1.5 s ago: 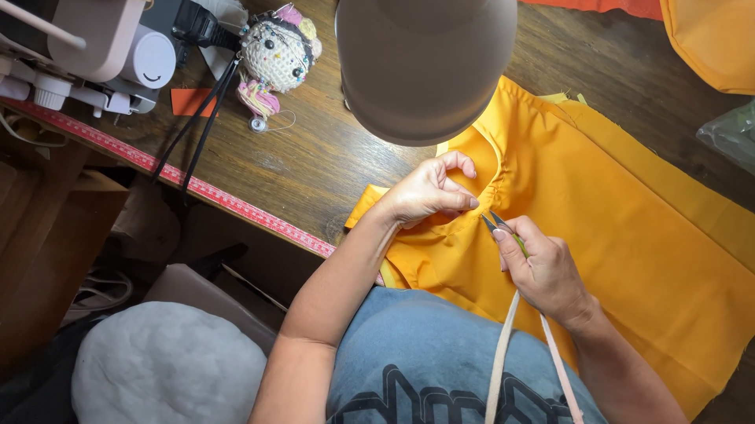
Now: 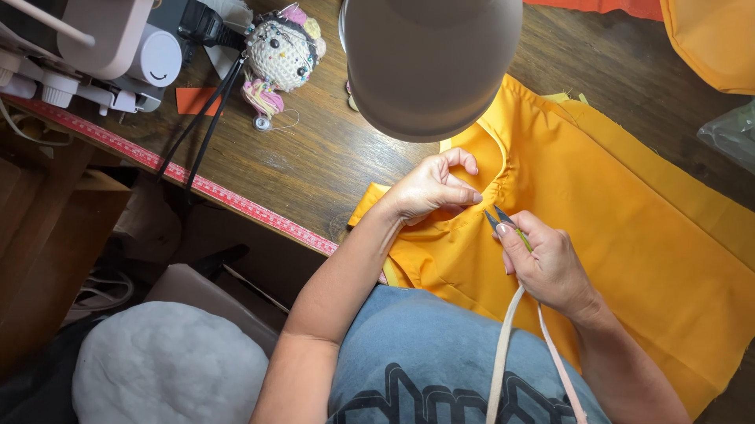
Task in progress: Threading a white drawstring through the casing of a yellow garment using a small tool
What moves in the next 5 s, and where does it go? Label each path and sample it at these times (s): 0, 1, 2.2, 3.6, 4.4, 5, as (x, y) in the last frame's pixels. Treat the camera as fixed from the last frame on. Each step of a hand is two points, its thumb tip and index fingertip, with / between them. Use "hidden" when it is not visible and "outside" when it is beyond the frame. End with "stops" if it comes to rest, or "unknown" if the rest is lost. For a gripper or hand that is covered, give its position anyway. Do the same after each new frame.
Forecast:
yellow-green thread snips: (512, 228) (502, 220) (526, 207) (540, 202) (540, 200) (536, 196)
left hand: (476, 198)/(472, 173) (478, 199)/(474, 176) (485, 183)/(493, 180) (497, 176)/(503, 175) stops
right hand: (504, 223)/(501, 248) (489, 212)/(493, 213) (515, 203)/(508, 219) (531, 195)/(528, 220) (529, 200)/(538, 215) (522, 195)/(527, 217)

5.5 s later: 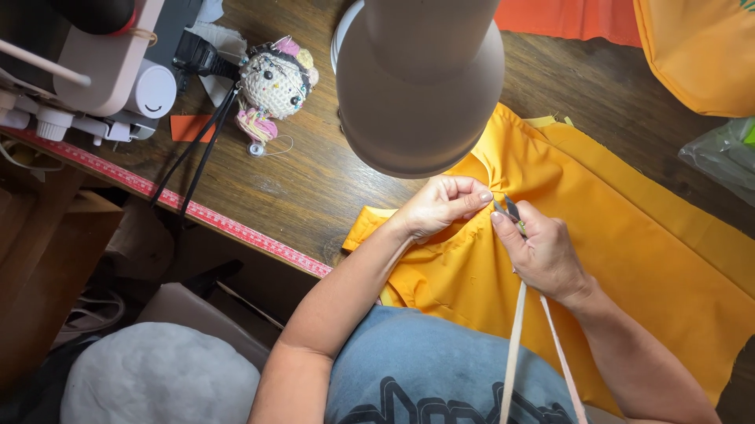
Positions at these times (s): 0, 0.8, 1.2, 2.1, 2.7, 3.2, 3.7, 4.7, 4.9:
yellow-green thread snips: (517, 220) (533, 221) (536, 217) (536, 215) (534, 213) (538, 213) (540, 208) (526, 200) (540, 196)
left hand: (489, 197)/(493, 201) (495, 186)/(496, 193) (496, 184)/(495, 194) (495, 185)/(495, 193) (494, 185)/(493, 195) (494, 186)/(496, 192) (495, 185)/(494, 189) (498, 191)/(503, 188) (498, 188)/(497, 189)
right hand: (499, 215)/(511, 242) (520, 226)/(528, 233) (524, 217)/(542, 234) (523, 217)/(538, 234) (519, 214)/(535, 233) (527, 213)/(545, 234) (527, 208)/(529, 215) (516, 199)/(531, 223) (525, 200)/(554, 216)

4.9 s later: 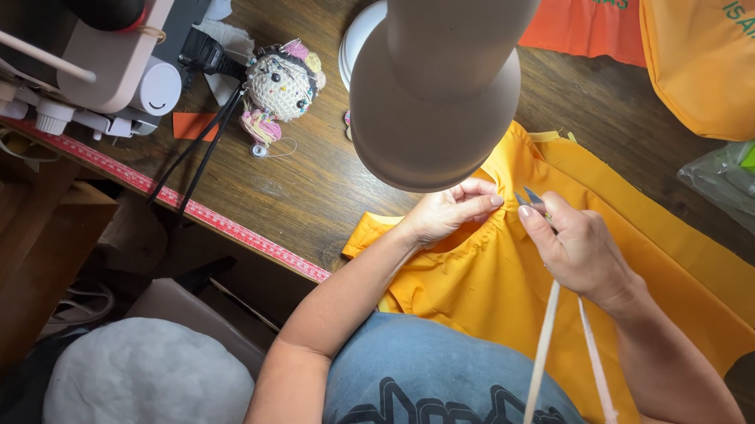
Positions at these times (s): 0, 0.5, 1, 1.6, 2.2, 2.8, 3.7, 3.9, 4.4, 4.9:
yellow-green thread snips: (539, 210) (536, 214) (535, 216) (527, 219) (557, 188) (514, 321) stops
left hand: (499, 201)/(497, 201) (497, 200)/(494, 199) (497, 195)/(492, 205) (497, 196)/(497, 198) (496, 198)/(491, 200) (499, 195)/(497, 200) (497, 170)/(529, 169) (486, 161)/(530, 169) (484, 155)/(534, 176) (487, 156)/(543, 180)
right hand: (525, 214)/(553, 231) (529, 220)/(556, 234) (526, 221)/(553, 235) (510, 218)/(519, 242) (531, 189)/(541, 201) (529, 186)/(531, 136) (516, 165)/(535, 174) stops

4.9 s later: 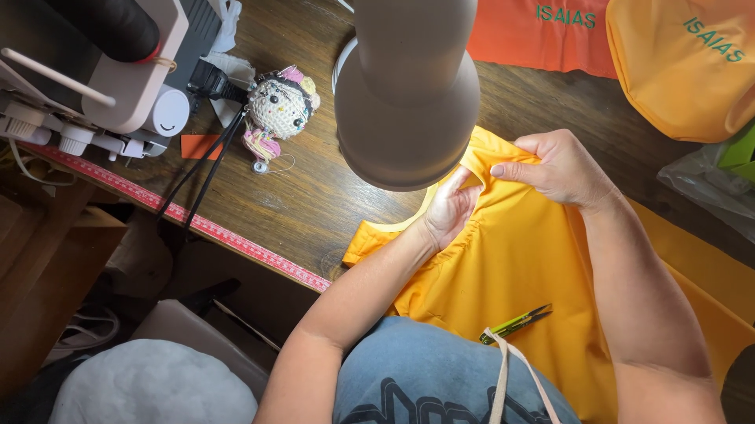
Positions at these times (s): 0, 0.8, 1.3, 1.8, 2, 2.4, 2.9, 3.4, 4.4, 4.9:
yellow sleeveless garment: (546, 265) (558, 282) (555, 290) (551, 285) (550, 278) (549, 281) (541, 274) stops
yellow-green thread snips: (517, 324) (517, 324) (517, 324) (517, 324) (490, 338) (544, 311) (515, 262) (514, 261) (511, 258) (505, 257)
left hand: (473, 162)/(526, 182) (436, 262)/(435, 261) (475, 237)/(477, 236) (482, 229)/(483, 234) (483, 227)/(487, 230) (476, 237)/(487, 223) stops
right hand: (497, 170)/(521, 178) (519, 162)/(526, 173) (509, 158)/(521, 164) (549, 242)/(562, 241) (491, 326)/(487, 315) (522, 312)/(542, 294) (501, 256)/(495, 265) (511, 257)/(504, 278) (502, 253)/(494, 271) (491, 236)/(494, 268)

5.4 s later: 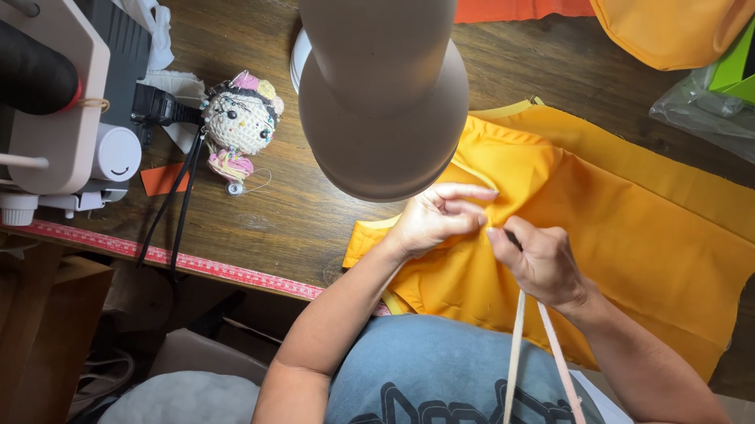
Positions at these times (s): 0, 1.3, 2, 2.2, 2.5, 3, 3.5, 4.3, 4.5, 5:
yellow-green thread snips: (512, 238) (514, 228) (510, 251) (494, 276) (525, 230) (516, 221) (516, 217) (507, 228) (498, 246) (509, 236)
left hand: (481, 220)/(488, 193) (482, 209)/(482, 177) (487, 216)/(487, 201) (485, 214)/(489, 184) (481, 214)/(486, 176) (479, 206)/(485, 172) (480, 208)/(486, 175) (479, 210)/(483, 191) (477, 205)/(480, 186) (473, 218)/(483, 179)
right hand: (494, 234)/(504, 250) (503, 225)/(514, 239) (489, 245)/(507, 260) (476, 269)/(501, 281) (504, 224)/(526, 233) (500, 222)/(530, 232) (504, 223)/(534, 233) (487, 224)/(514, 242) (476, 242)/(508, 254) (487, 234)/(515, 240)

